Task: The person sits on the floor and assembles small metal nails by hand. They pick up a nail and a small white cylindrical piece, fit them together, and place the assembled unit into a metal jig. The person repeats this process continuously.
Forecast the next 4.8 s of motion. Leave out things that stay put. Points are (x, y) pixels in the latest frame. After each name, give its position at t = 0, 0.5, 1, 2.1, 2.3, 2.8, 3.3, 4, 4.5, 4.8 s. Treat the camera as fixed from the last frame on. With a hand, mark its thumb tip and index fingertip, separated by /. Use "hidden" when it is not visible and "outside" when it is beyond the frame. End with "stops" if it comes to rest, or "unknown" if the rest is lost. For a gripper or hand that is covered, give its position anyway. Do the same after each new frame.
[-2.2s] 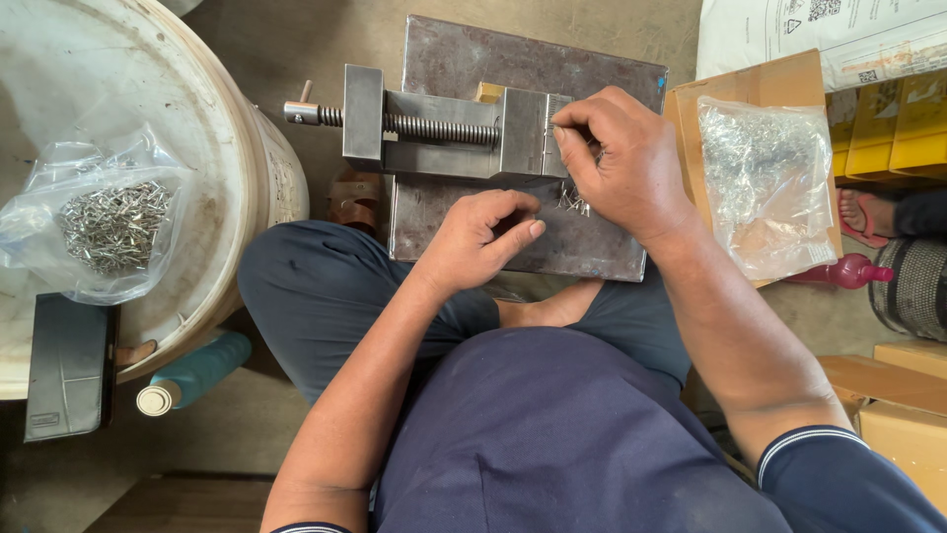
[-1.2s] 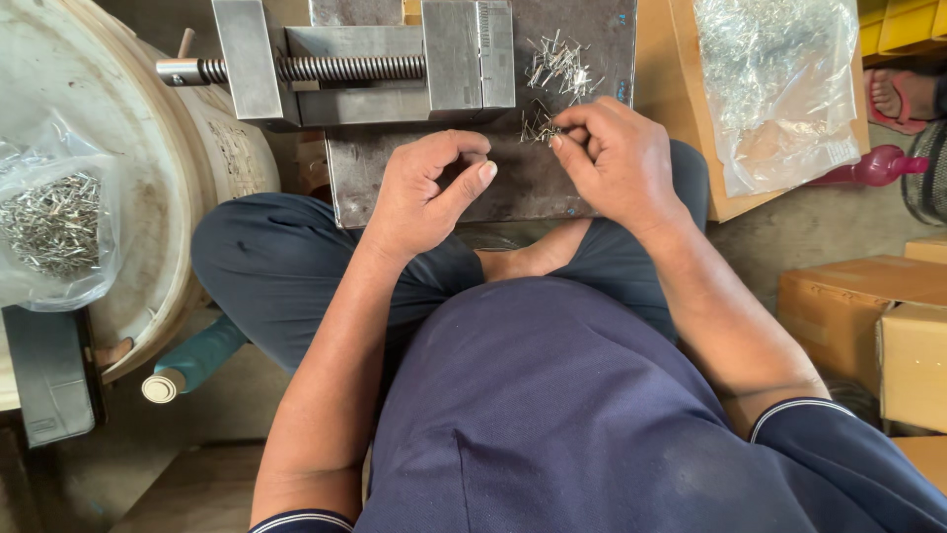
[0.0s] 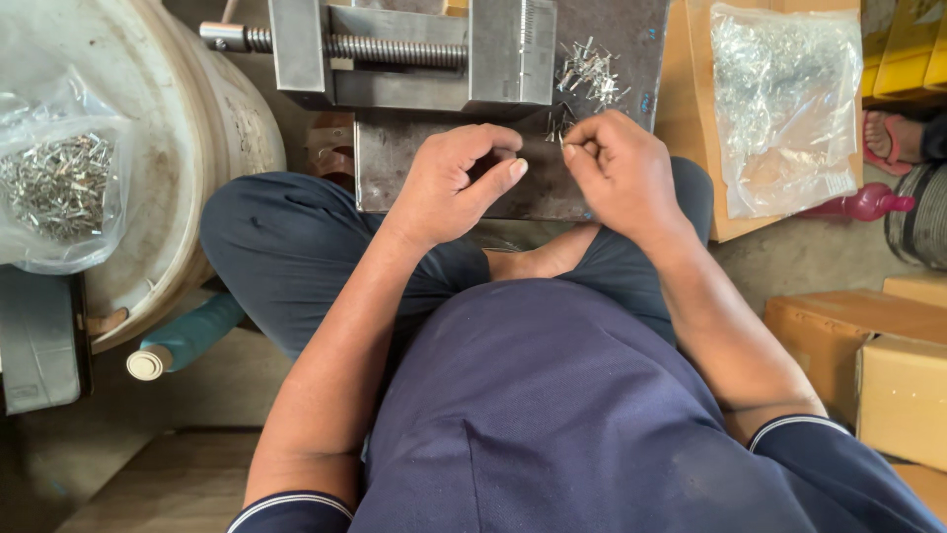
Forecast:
small metal pin: (562, 142) (533, 165) (539, 122) (533, 62) (532, 62) (531, 60) (524, 63) hidden hidden hidden
left hand: (521, 167)/(516, 146) (525, 174)/(522, 167) (515, 171)/(510, 172) (520, 174)/(510, 170) (519, 173)/(510, 172) (520, 173)/(511, 172) (521, 174)/(511, 173) (521, 169)/(511, 168) (512, 165)/(504, 156) (516, 163)/(507, 154)
right hand: (568, 150)/(572, 144) (549, 163)/(546, 165) (552, 122)/(564, 118) (540, 60)/(552, 53) (541, 60)/(553, 54) (536, 63)/(546, 55) (536, 64)/(545, 56) (546, 59)/(551, 41) (595, 160)/(597, 151) (553, 180)/(553, 169)

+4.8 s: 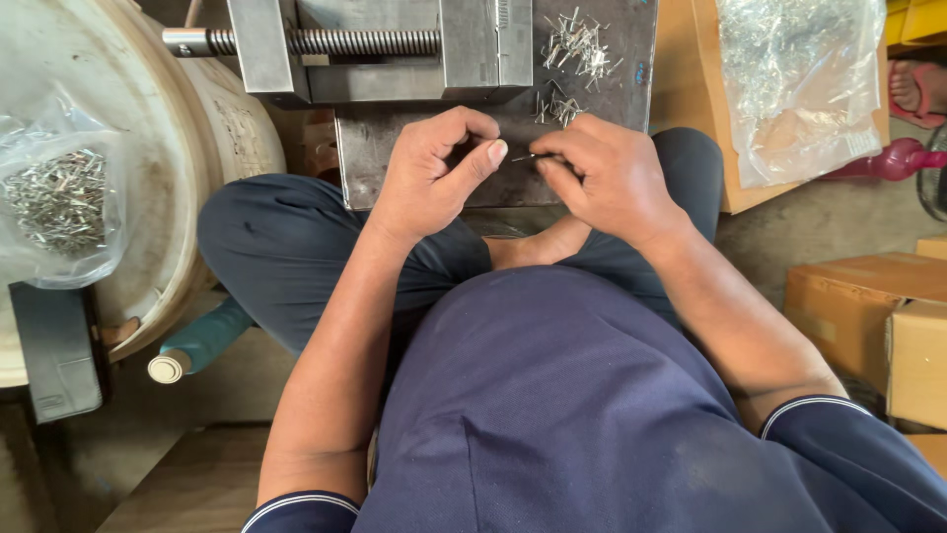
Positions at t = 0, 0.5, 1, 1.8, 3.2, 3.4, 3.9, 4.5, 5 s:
small metal pin: (524, 157) (513, 158) (486, 169) (498, 164) (486, 46) (487, 45) (488, 59) hidden hidden
left hand: (502, 149)/(493, 141) (513, 166)/(506, 159) (496, 163)/(498, 185) (505, 173)/(509, 179) (502, 164)/(498, 170) (503, 165)/(499, 171) (501, 164)/(497, 170) (497, 158)/(494, 161) (502, 155)/(498, 159)
right hand: (544, 164)/(543, 152) (527, 158)/(526, 161) (508, 170)/(513, 156) (526, 167)/(525, 154) (518, 45)/(525, 32) (515, 42)/(522, 33) (521, 51)/(525, 42) (576, 114)/(579, 101) (542, 135)/(547, 123)

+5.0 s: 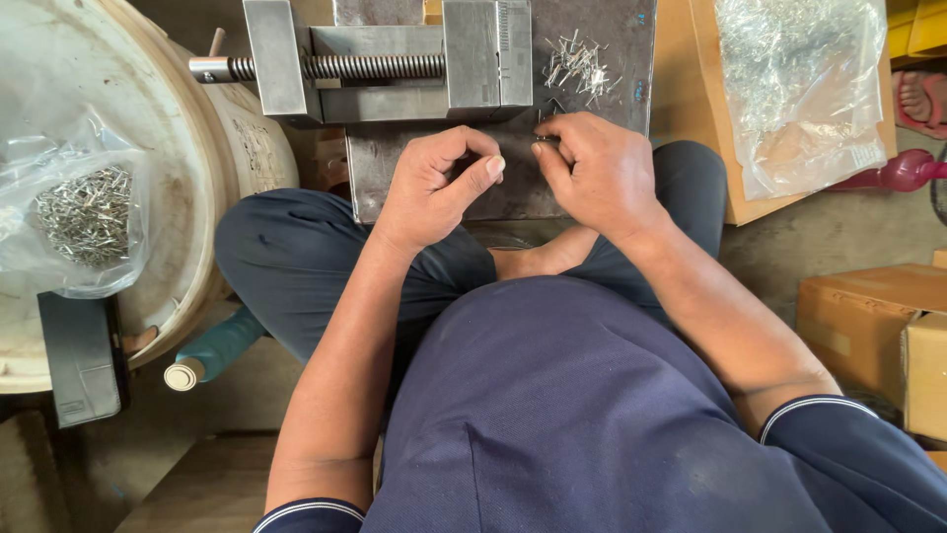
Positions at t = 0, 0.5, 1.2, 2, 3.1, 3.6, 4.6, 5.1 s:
small metal pin: (539, 139) (526, 159) (519, 82) hidden hidden hidden hidden hidden
small metal pin: hidden hidden hidden hidden (525, 168) (523, 176) (523, 128) (511, 88)
left hand: (499, 164)/(495, 167) (516, 177)/(511, 159) (506, 170)/(502, 167) (502, 170)/(496, 164) (498, 164)/(495, 158) (513, 186)/(513, 162) stops
right hand: (539, 145)/(543, 133) (546, 152)/(543, 159) (539, 82)/(547, 75) (561, 85)/(564, 76) (549, 180)/(548, 164) (540, 173)/(540, 177) (537, 127)/(544, 124) (522, 85)/(525, 81)

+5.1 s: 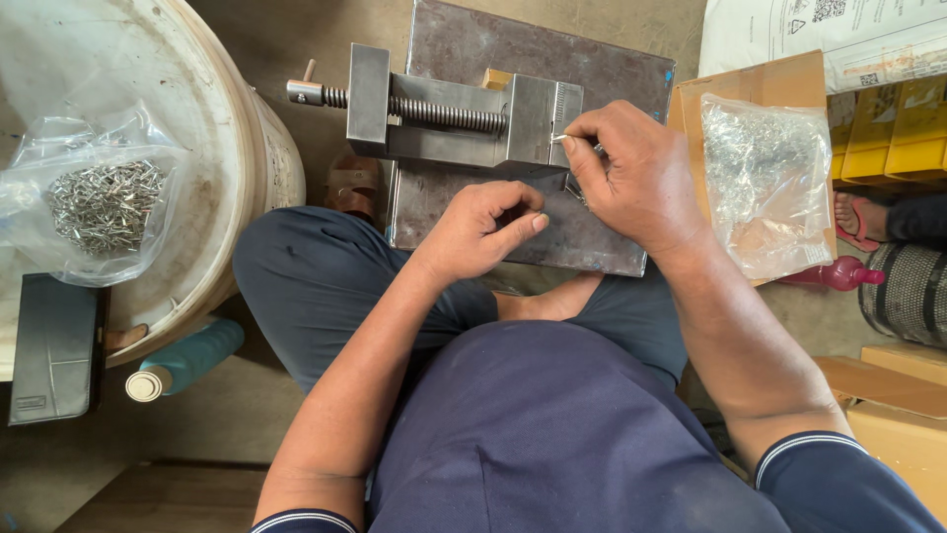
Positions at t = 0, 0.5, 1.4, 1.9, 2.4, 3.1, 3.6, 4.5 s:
small metal pin: hidden hidden hidden (543, 206) (554, 189) (551, 136) hidden hidden
left hand: (543, 222)/(536, 214) (542, 220)/(536, 210) (540, 212)/(531, 205) (539, 214)/(537, 206) (539, 225)/(540, 203) (538, 213)/(534, 195) (537, 210)/(532, 194) (545, 217)/(548, 192)
right hand: (570, 137)/(573, 134) (596, 145)/(596, 135) (564, 194)/(570, 193) (560, 204)/(558, 210) (568, 191)/(573, 183) (571, 144)/(571, 127) (595, 207)/(598, 192) (571, 203)/(568, 209)

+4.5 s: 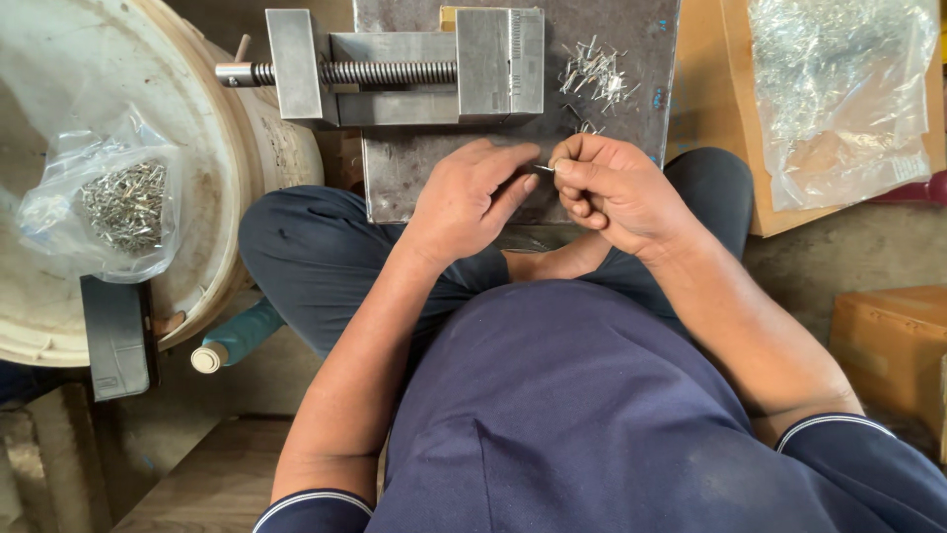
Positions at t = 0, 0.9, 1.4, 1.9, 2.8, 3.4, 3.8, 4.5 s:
small metal pin: (543, 167) (533, 98) (529, 94) hidden hidden hidden hidden hidden
small metal pin: hidden hidden hidden hidden (593, 148) (545, 178) (537, 179) (537, 104)
left hand: (532, 183)/(531, 155) (529, 190)/(524, 169) (525, 188)/(520, 167) (520, 183)/(513, 165) (521, 183)/(515, 165) (538, 185)/(525, 188) (533, 189)/(527, 191) (534, 187)/(528, 172)
right hand: (564, 163)/(563, 170) (545, 93)/(550, 87) (545, 97)/(548, 85) (605, 142)/(608, 124) (601, 146)/(606, 131) (564, 158)/(560, 144) (546, 181)/(550, 173) (544, 106)/(549, 98)

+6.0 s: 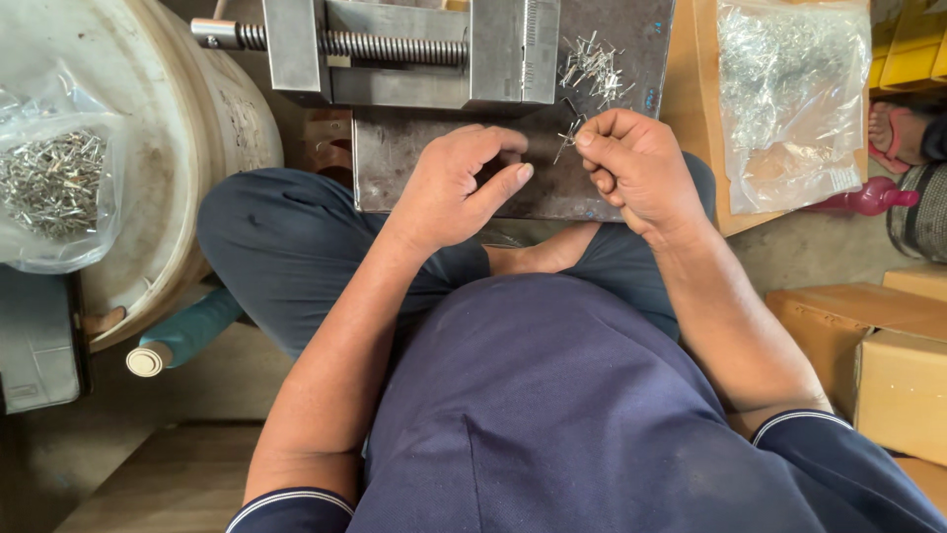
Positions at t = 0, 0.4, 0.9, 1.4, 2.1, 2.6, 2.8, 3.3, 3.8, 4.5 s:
small metal pin: (568, 139) (547, 148) (534, 159) (539, 153) (536, 165) (537, 165) (559, 134) (538, 94) stops
left hand: (527, 169)/(521, 147) (539, 166)/(538, 129) (533, 171)/(520, 173) (527, 168)/(519, 176) (530, 174)/(523, 177) (525, 177)/(520, 188) (514, 160)/(512, 176) stops
right hand: (582, 135)/(583, 142) (571, 140)/(571, 150) (546, 167)/(543, 154) (541, 160)/(549, 148) (545, 173)/(547, 164) (560, 156)/(556, 152) (574, 131)/(577, 123) (550, 91)/(558, 85) (568, 101)/(571, 85) (544, 120)/(548, 82)

